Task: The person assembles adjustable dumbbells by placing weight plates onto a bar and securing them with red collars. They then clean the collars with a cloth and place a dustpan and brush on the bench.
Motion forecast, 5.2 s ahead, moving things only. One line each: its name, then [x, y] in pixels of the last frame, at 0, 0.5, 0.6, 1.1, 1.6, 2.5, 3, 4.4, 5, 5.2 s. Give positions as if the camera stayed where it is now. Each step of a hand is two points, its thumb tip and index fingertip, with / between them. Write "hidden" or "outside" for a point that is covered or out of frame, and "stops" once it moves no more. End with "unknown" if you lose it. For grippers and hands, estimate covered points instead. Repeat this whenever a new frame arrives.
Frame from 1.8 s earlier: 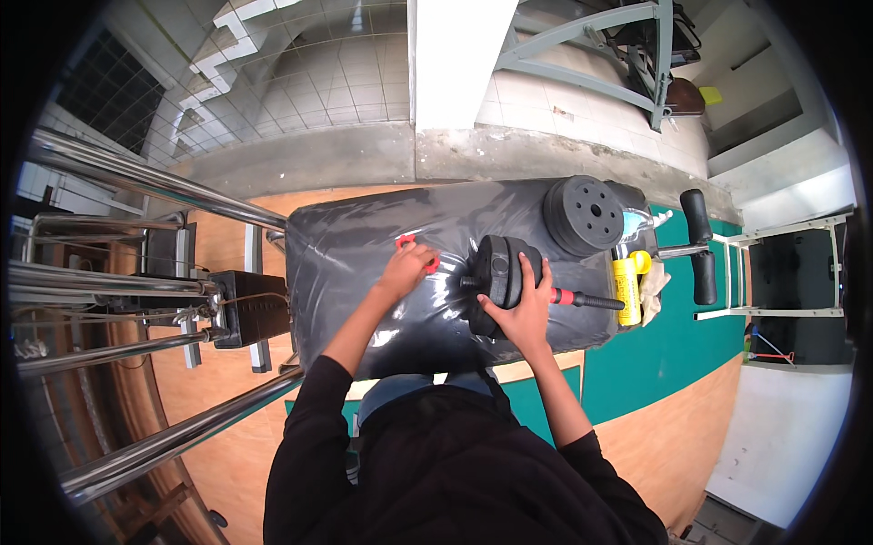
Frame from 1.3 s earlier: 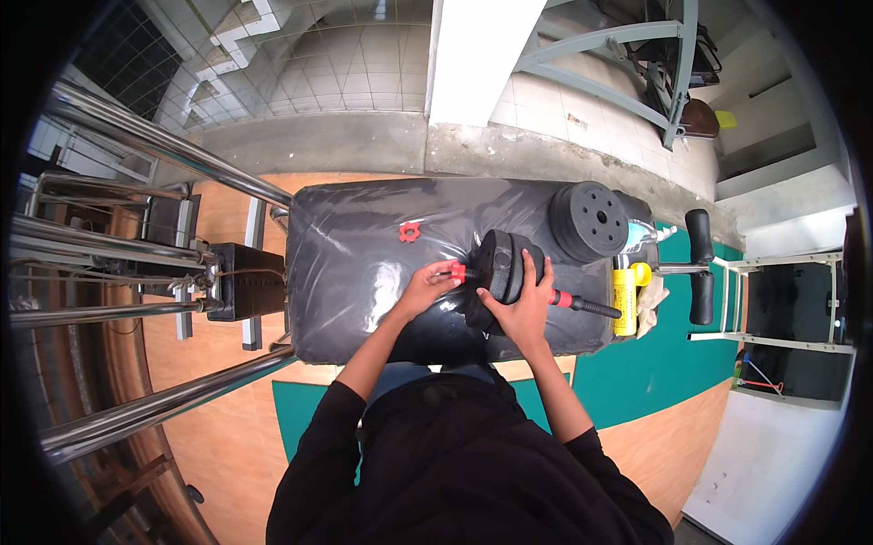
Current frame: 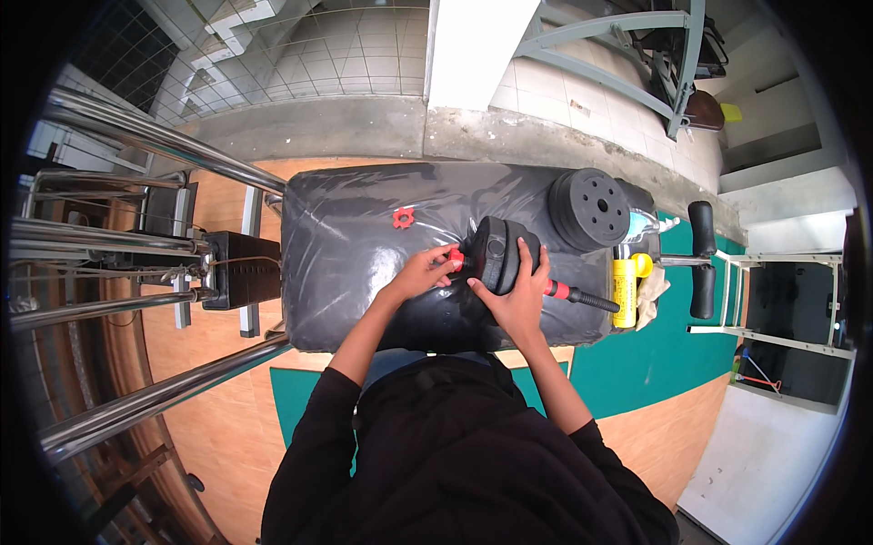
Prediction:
left hand: [454, 267]/[457, 250] [456, 257]/[454, 250] [456, 258]/[454, 250] [450, 256]/[450, 241] [458, 247]/[447, 253] [454, 252]/[453, 250] [450, 240]/[446, 248] [444, 267]/[447, 253] [441, 247]/[443, 235] [446, 257]/[449, 245]
right hand: [471, 284]/[525, 240] [538, 306]/[565, 267] [553, 307]/[565, 281] [548, 301]/[558, 285] stops

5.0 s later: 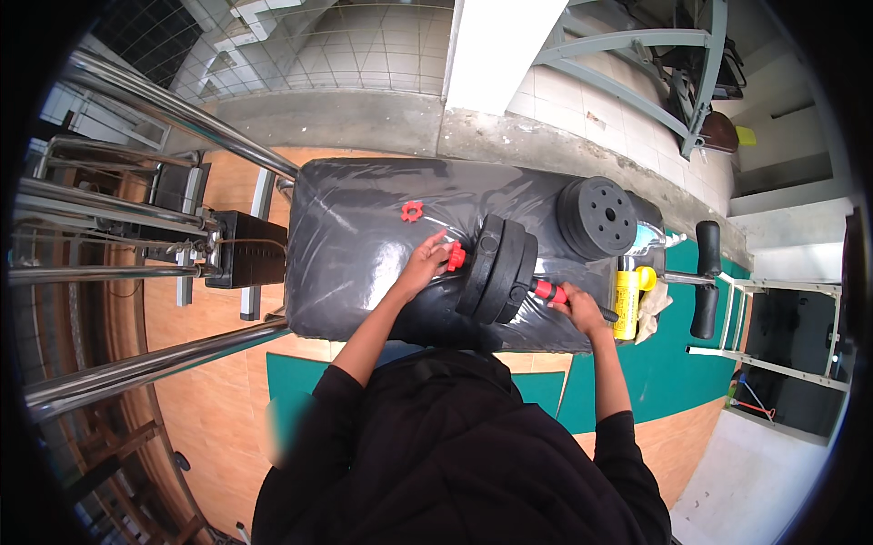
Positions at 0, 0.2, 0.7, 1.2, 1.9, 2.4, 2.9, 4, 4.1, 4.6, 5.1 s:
left hand: [447, 244]/[449, 232] [451, 253]/[455, 242] [450, 251]/[447, 246] [456, 256]/[460, 246] [446, 267]/[448, 244] [449, 282]/[444, 258] [459, 264]/[451, 251] [471, 252]/[466, 256] [470, 258]/[470, 256] [469, 263]/[467, 258] [467, 254]/[464, 262]

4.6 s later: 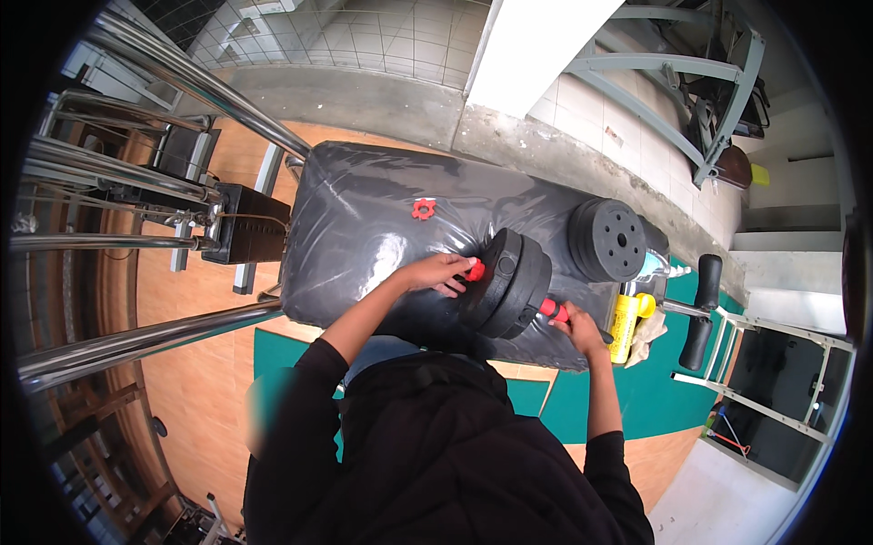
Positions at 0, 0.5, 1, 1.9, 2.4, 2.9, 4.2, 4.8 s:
left hand: [476, 270]/[473, 263] [474, 260]/[470, 266] [473, 259]/[465, 260] [480, 259]/[479, 265] [473, 283]/[477, 258] [471, 286]/[481, 266] [472, 287]/[481, 265] [475, 260]/[462, 271]

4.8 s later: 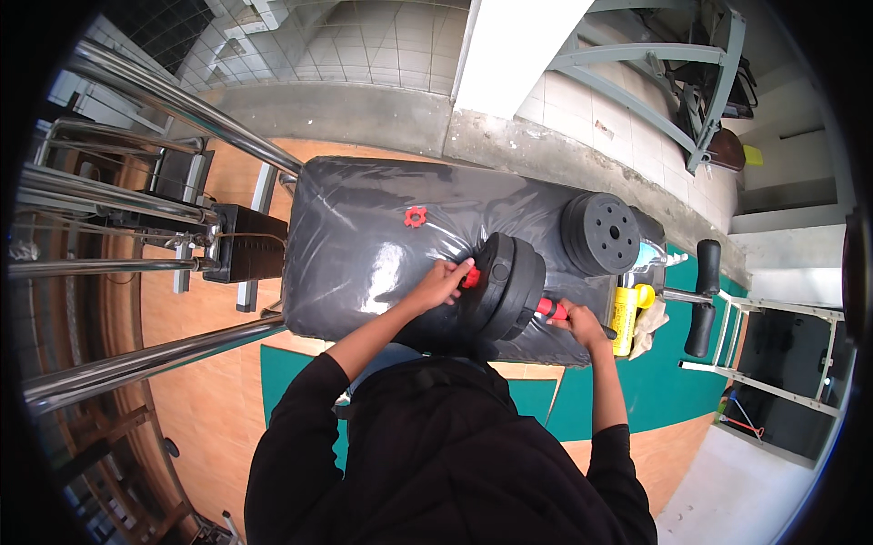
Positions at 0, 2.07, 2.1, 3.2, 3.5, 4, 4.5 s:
red-handled dumbbell bar with black plates: [520, 296] [467, 297] [462, 295] [461, 286] [465, 287] [459, 287] [454, 286]
black weight plate: [612, 233] [612, 233] [612, 233] [612, 233] [609, 229] [621, 256] [593, 316]
left hand: [469, 264]/[458, 276] [410, 270]/[410, 274] [404, 269]/[404, 273] [458, 279]/[458, 252] [459, 280]/[459, 252] [452, 277]/[454, 249] [444, 276]/[446, 247]
right hand: [548, 322]/[559, 309] [518, 310]/[523, 308] [512, 309]/[518, 306] [518, 290]/[528, 267] [575, 260]/[610, 227] [607, 285]/[626, 260] [601, 331]/[596, 322]

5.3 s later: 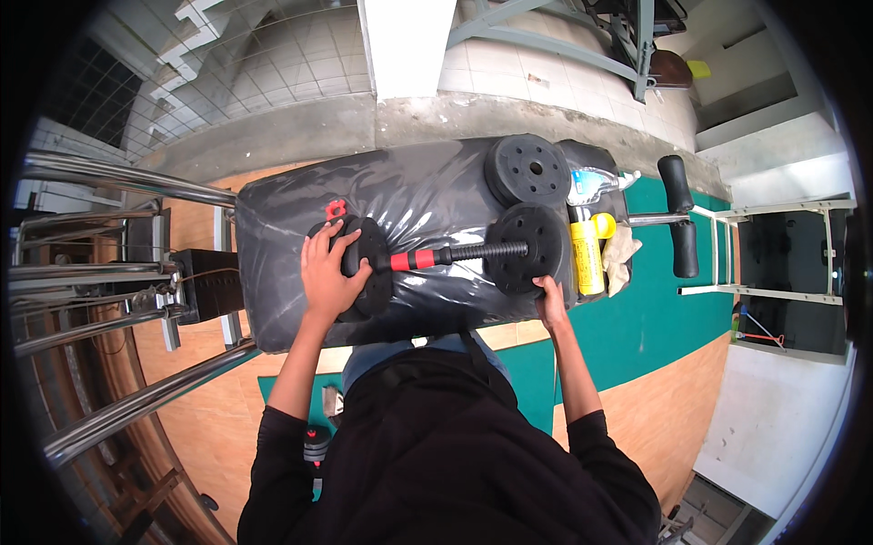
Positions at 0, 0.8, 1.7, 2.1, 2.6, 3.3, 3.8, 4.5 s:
black weight plate: [527, 249] [474, 251] [472, 262] [465, 259] stops
black weight plate: [533, 169] [533, 169] [533, 169] [533, 169] [533, 169] [532, 168] [539, 194] [545, 264]
left hand: [362, 260]/[356, 233] [369, 263]/[362, 236] [379, 266]/[369, 240] [378, 264]/[370, 238] [369, 262]/[360, 240] [360, 264]/[353, 244] stops
right hand: [535, 278]/[532, 269] [459, 285]/[487, 251] [473, 284]/[487, 260] [456, 295]/[482, 264] [485, 280]/[497, 261] [503, 209]/[525, 167] [515, 236]/[532, 193] [515, 306]/[535, 264]

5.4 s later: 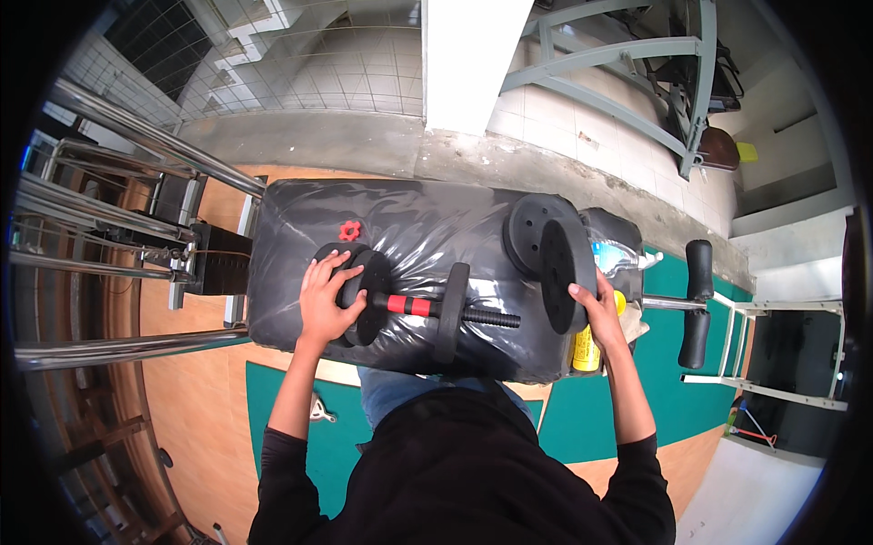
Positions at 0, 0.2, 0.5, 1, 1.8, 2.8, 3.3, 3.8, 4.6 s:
black weight plate: [563, 275] [489, 210] [408, 207] [425, 226] stops
black weight plate: [535, 233] [535, 233] [535, 233] [535, 233] [548, 234] [538, 274] [530, 321] [523, 321] [489, 312]
right hand: [564, 286]/[574, 253] [483, 227]/[492, 189] [406, 240]/[424, 200] [433, 277]/[421, 237] [507, 265]/[542, 219] [552, 288]/[564, 283] [534, 340]/[555, 337] [528, 338]/[555, 341] [476, 334]/[509, 335]

